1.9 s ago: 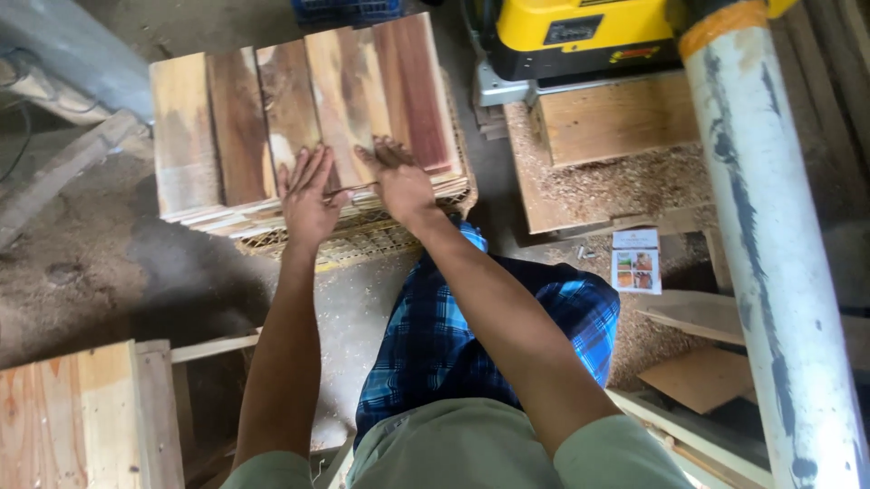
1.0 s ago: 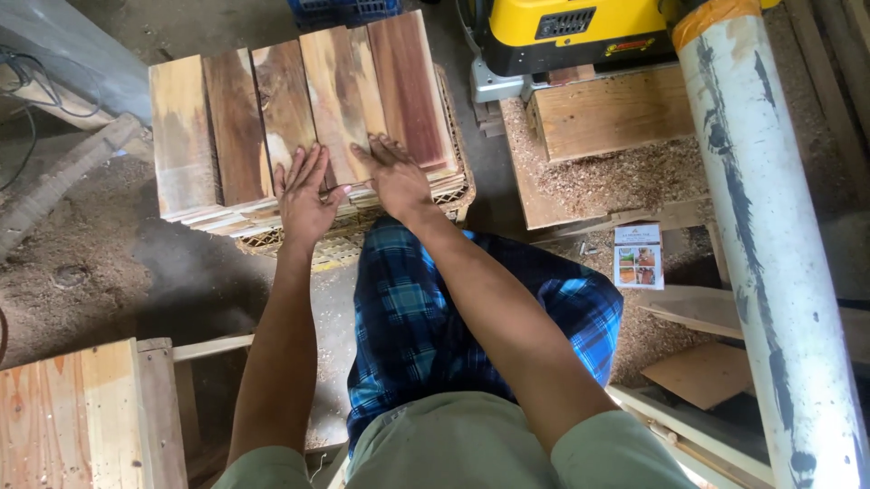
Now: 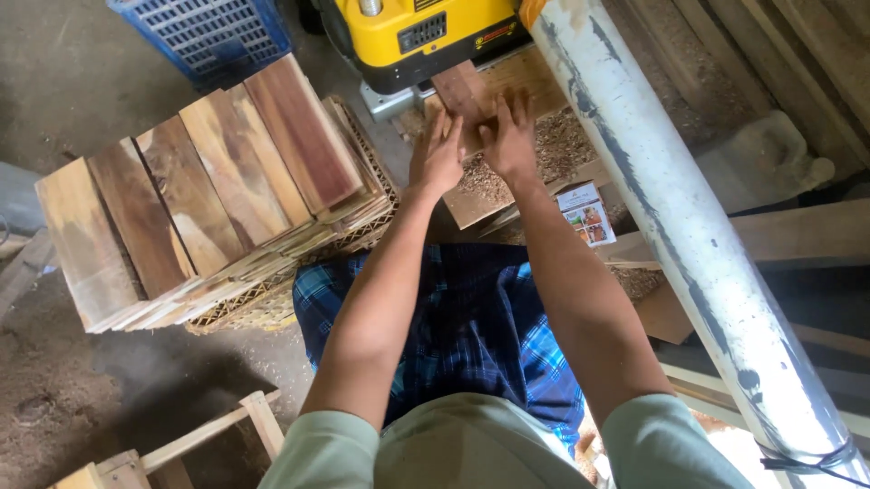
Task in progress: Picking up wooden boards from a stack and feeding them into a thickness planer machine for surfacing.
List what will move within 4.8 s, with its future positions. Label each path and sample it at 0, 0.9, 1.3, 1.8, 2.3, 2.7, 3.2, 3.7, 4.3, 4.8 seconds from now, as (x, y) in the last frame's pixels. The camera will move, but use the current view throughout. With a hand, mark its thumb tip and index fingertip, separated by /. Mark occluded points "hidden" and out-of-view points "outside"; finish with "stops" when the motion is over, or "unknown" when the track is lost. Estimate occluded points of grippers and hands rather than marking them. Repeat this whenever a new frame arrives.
reddish-brown wooden board: (462, 92) (453, 140) (467, 159) (487, 155) (508, 198) (480, 182) (476, 151) (455, 168) (389, 164) (289, 174)
left hand: (460, 153)/(458, 116) (458, 214)/(450, 185) (463, 218)/(449, 196) (454, 244)/(451, 216) (456, 269)/(454, 237) (446, 257)/(442, 224) (467, 261)/(459, 225) (445, 227)/(437, 200) (404, 240)/(395, 224) (315, 227)/(283, 203)
right hand: (473, 130)/(492, 94) (481, 172)/(489, 177) (480, 224)/(479, 209) (432, 258)/(433, 223) (459, 203)/(482, 155) (512, 204)/(527, 185) (470, 224)/(461, 208) (484, 237)/(471, 221) (416, 233)/(416, 207) (319, 235)/(326, 185)

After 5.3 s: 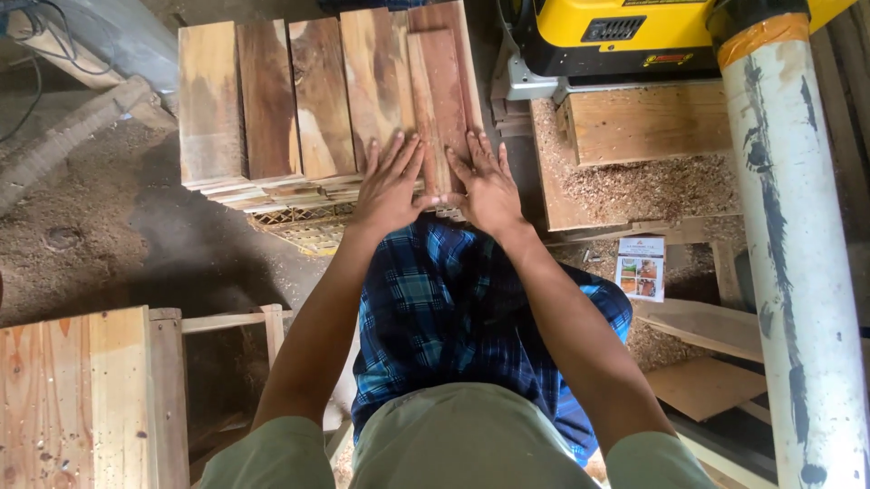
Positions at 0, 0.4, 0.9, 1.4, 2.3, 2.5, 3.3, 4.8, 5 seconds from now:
reddish-brown wooden board: (439, 111) (432, 80) (423, 80) (421, 82) (409, 75) stops
two-tone cream and dark red board: hidden hidden hidden (619, 96) (619, 96) (619, 113) (607, 167) (525, 139) (485, 113)
left hand: (440, 201)/(422, 143) (430, 167)/(420, 116) (421, 167)/(413, 123) (426, 167)/(416, 121) (559, 168)/(562, 129) (589, 166)/(606, 123) (578, 216)/(566, 190) (500, 200)/(490, 177) (477, 173)/(467, 152)
right hand: (440, 201)/(446, 153) (436, 165)/(437, 118) (429, 161)/(423, 124) (434, 163)/(427, 131) (604, 165)/(635, 139) (640, 148)/(668, 127) (598, 221)/(605, 210) (534, 224)/(553, 191) (511, 184)/(521, 156)

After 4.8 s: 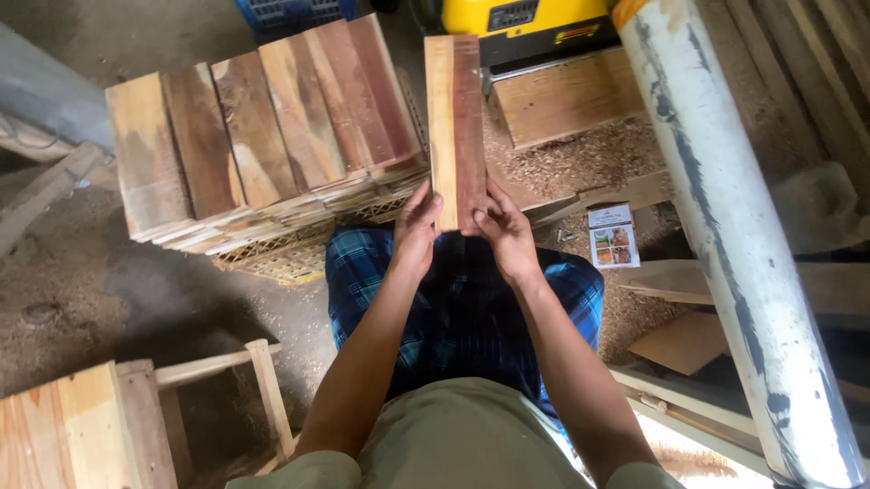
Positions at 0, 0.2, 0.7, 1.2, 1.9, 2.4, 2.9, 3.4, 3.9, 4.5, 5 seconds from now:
two-tone cream and dark red board: (455, 134) (413, 117) (398, 103) (382, 87) stops
left hand: (441, 196)/(430, 177) (413, 175)/(401, 157) (405, 167)/(390, 138) (396, 170)/(375, 127) (390, 164)/(370, 124) (352, 163)/(336, 133) (299, 171)/(289, 145) (150, 170)/(99, 163) (155, 174)/(120, 157) (156, 175)/(133, 156) (313, 151)/(297, 132)
right hand: (475, 213)/(487, 179) (448, 180)/(453, 152) (413, 180)/(431, 125) (399, 164)/(407, 112) (391, 159)/(405, 112) (390, 161)/(397, 114) (301, 181)/(300, 145) (233, 208)/(219, 163) (213, 223)/(194, 174) (216, 224)/(200, 174) (336, 186)/(340, 140)

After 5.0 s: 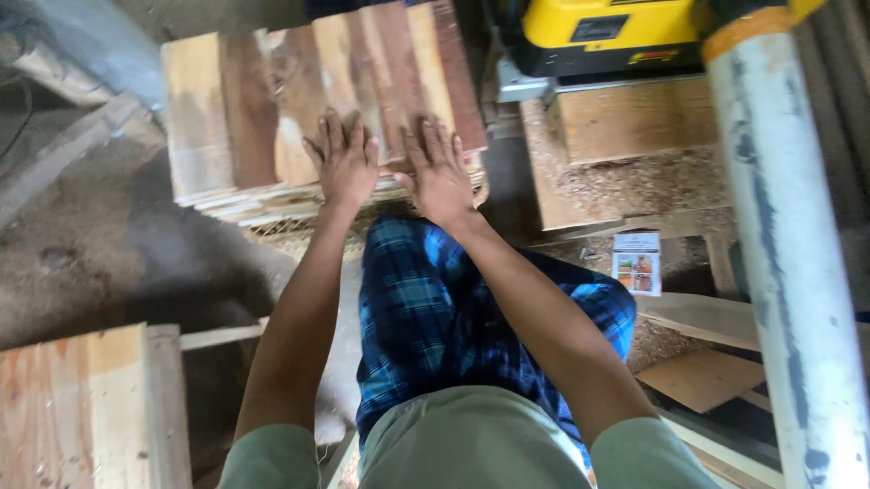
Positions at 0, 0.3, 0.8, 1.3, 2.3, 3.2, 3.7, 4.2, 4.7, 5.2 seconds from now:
pale board with thin brown edge: hidden hidden (626, 83) (626, 83) (617, 106) (589, 170) (582, 177) (580, 163) (544, 135) (296, 124)
left hand: (376, 138)/(359, 116) (489, 151)/(478, 119) (599, 170)/(600, 134) (581, 177)/(590, 141) (567, 182)/(581, 145) (559, 219)/(550, 202) (539, 235)/(543, 209) (535, 226)/(536, 200) (521, 207)/(509, 175) (314, 205)/(290, 183)
right hand: (395, 178)/(406, 131) (524, 167)/(554, 136) (586, 175)/(611, 146) (586, 179)/(612, 144) (591, 150)/(624, 117) (582, 238)/(598, 224) (618, 163)/(639, 136) (649, 156)/(688, 135) (542, 226)/(560, 194) (340, 200)/(342, 169)

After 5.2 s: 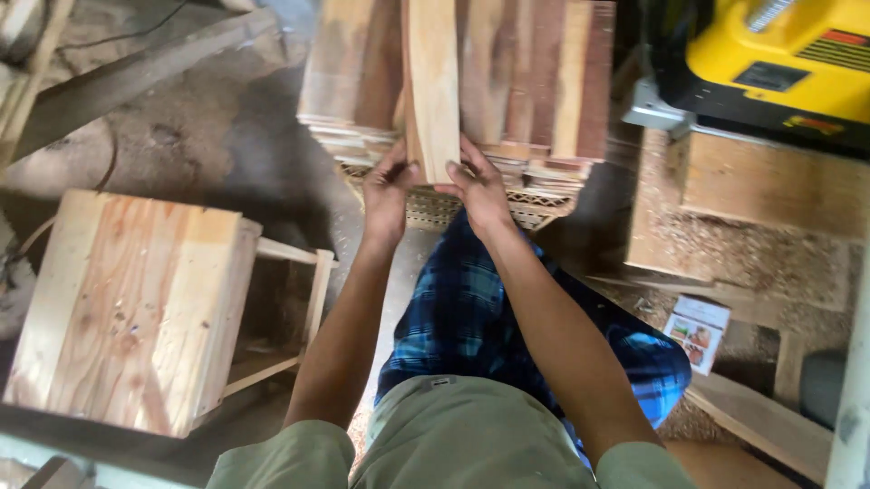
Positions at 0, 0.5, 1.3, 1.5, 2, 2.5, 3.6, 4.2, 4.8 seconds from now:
pale board with thin brown edge: (432, 79) (337, 48) stops
left hand: (423, 160)/(409, 132) (305, 88)/(303, 70) (329, 93)/(294, 66) (331, 90)/(297, 65) (330, 97)/(299, 67) (397, 119)/(373, 95) (697, 205)/(720, 177) (671, 197)/(712, 181) (679, 200)/(703, 180)
right hand: (447, 163)/(458, 135) (344, 129)/(342, 82) (371, 128)/(334, 82) (370, 128)/(335, 82) (354, 140)/(335, 84) (439, 161)/(442, 118) (727, 213)/(761, 195) (722, 217)/(756, 196) (708, 221)/(740, 199)

